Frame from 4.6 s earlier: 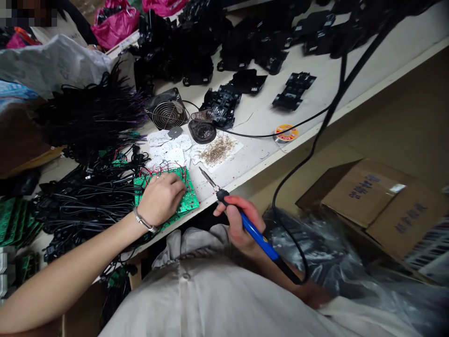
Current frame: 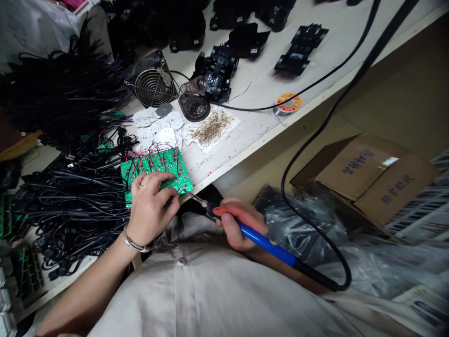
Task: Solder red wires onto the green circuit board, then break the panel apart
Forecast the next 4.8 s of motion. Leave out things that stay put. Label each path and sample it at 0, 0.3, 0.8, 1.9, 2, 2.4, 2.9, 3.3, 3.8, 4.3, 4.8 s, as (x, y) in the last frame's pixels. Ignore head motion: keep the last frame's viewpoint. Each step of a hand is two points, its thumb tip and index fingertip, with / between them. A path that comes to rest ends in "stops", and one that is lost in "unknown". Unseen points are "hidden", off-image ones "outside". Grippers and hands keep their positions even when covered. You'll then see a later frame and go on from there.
blue soldering iron: (249, 233) (246, 234) (245, 235) (251, 232) (251, 232) (251, 232) (251, 228) (205, 198) (181, 186) (184, 184) (188, 184)
left hand: (177, 194)/(177, 197) (177, 194)/(177, 199) (176, 193)/(177, 199) (177, 193)/(176, 198) (176, 193)/(176, 198) (175, 194)/(176, 198) (141, 196)/(147, 187) (96, 182)/(107, 174) (83, 228)/(90, 212) (80, 223)/(79, 200) (95, 216)/(99, 201)
right hand: (223, 213)/(214, 212) (220, 214)/(210, 214) (220, 214)/(209, 215) (226, 213)/(218, 209) (226, 212)/(218, 209) (228, 212)/(219, 210) (228, 209)/(221, 204) (191, 189)/(187, 178) (171, 180)/(165, 169) (174, 179)/(171, 168) (176, 179)/(175, 166)

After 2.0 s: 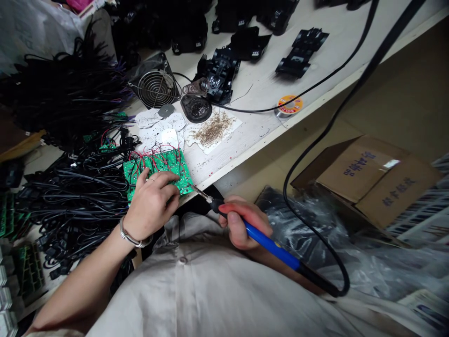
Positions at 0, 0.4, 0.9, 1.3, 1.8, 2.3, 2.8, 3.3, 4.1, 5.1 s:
blue soldering iron: (253, 232) (253, 232) (253, 228) (206, 198) (183, 186) (186, 184) (190, 185) (198, 180) (192, 170) (191, 174)
left hand: (178, 193)/(178, 197) (177, 194)/(178, 198) (144, 195)/(149, 186) (99, 181)/(110, 174) (85, 227)/(92, 211) (82, 222)/(82, 198) (97, 215)/(101, 201) (80, 205)/(89, 188) (84, 122)/(73, 93) (84, 112)/(72, 89)
right hand: (228, 212)/(220, 209) (229, 212)/(221, 209) (230, 209)/(223, 204) (193, 189)/(189, 178) (173, 180)/(167, 169) (176, 179)/(173, 169) (177, 179)/(177, 166) (186, 176)/(187, 161) (189, 176)/(184, 160) (186, 179)/(180, 164)

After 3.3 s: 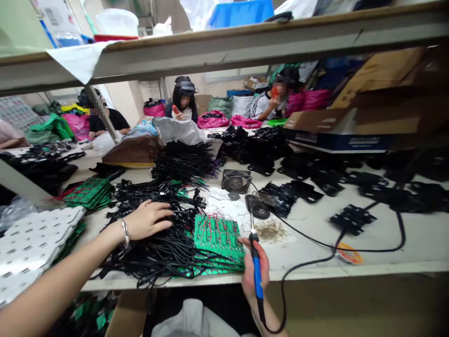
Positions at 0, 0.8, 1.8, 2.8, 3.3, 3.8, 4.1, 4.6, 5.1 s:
blue soldering iron: (256, 265) (256, 252) (251, 256) (249, 255) (250, 257) (250, 256) (250, 258) (254, 258) (266, 268)
black cable with wire leads: hidden hidden hidden (188, 166) (187, 171) (156, 139) (138, 114) (179, 196) (191, 213)
left hand: (170, 221)/(174, 213) (186, 172)/(194, 159) (188, 166)/(192, 155) (186, 171)/(188, 168) (192, 172)/(188, 176) (159, 139)/(161, 143) (143, 114)/(148, 115) (190, 203)/(192, 202) (205, 220)/(210, 217)
right hand: (246, 254)/(251, 242) (250, 256)/(251, 240) (243, 256)/(245, 240) (242, 257)/(243, 241) (242, 255)/(243, 239) (242, 256)/(243, 241) (242, 257)/(244, 241) (243, 254)/(245, 239) (254, 259)/(254, 243)

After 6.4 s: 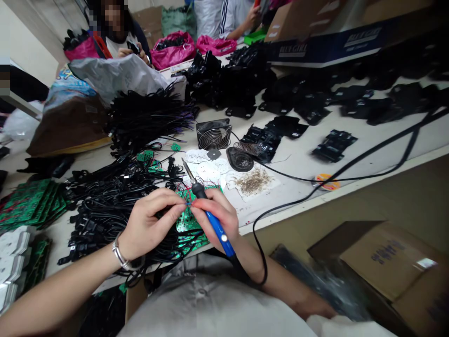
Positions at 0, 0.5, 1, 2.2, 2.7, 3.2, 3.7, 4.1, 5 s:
blue soldering iron: (213, 221) (211, 234) (234, 238) (216, 242) (224, 239) (224, 240) (218, 236) stops
black cable with wire leads: (158, 213) (156, 229) (156, 208) (156, 211) (156, 211) (156, 211) (156, 206) stops
left hand: (182, 206)/(186, 208) (177, 220)/(177, 227) (170, 203)/(169, 208) stops
right hand: (194, 208)/(190, 207) (192, 217)/(189, 221) (214, 222)/(208, 220) (198, 225)/(194, 222) (206, 223)/(200, 218) (204, 222)/(199, 218) (200, 221)/(195, 218) (198, 220)/(193, 218) (202, 220)/(197, 217)

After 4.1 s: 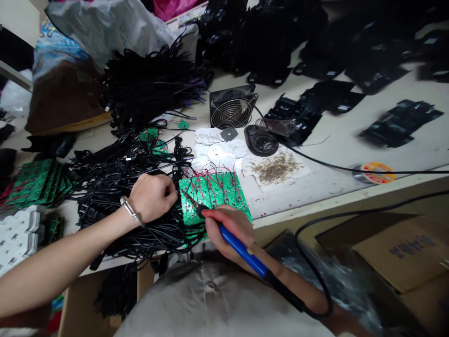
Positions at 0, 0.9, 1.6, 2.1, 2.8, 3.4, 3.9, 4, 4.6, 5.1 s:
blue soldering iron: (232, 240) (236, 242) (241, 244) (251, 244) (290, 248) (261, 255) (250, 257) (248, 256) (246, 258) (264, 255)
black cable with wire leads: (161, 195) (160, 195) (159, 195) (158, 194) (165, 188) (160, 215) stops
left hand: (174, 191)/(172, 195) (174, 192)/(173, 196) (173, 192)/(173, 196) (172, 193)/(173, 197) (188, 154)/(186, 155) (176, 210)/(175, 216) stops
right hand: (208, 216)/(203, 215) (213, 218)/(207, 214) (216, 218)/(211, 214) (225, 219)/(221, 216) (259, 218)/(256, 210) (232, 232)/(226, 229) (223, 236)/(216, 234) (222, 236)/(214, 235) (221, 237)/(214, 237) (237, 230)/(228, 226)

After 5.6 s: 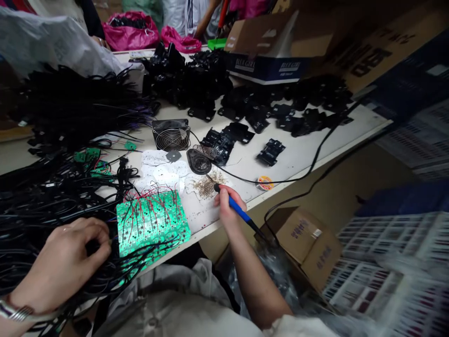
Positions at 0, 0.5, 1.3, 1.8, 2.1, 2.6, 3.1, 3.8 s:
blue soldering iron: (235, 206) (239, 201) (239, 209) (194, 255) (180, 270) (173, 276) (176, 275) (195, 235)
black cable with wire leads: (88, 251) (87, 251) (83, 253) (94, 250) (98, 249) stops
right hand: (223, 188)/(218, 187) (231, 183)/(227, 182) (233, 191)/(228, 189) (177, 243)/(166, 243) (159, 256)/(148, 259) (153, 261)/(141, 264) (158, 260)/(145, 260) (186, 225)/(187, 214)

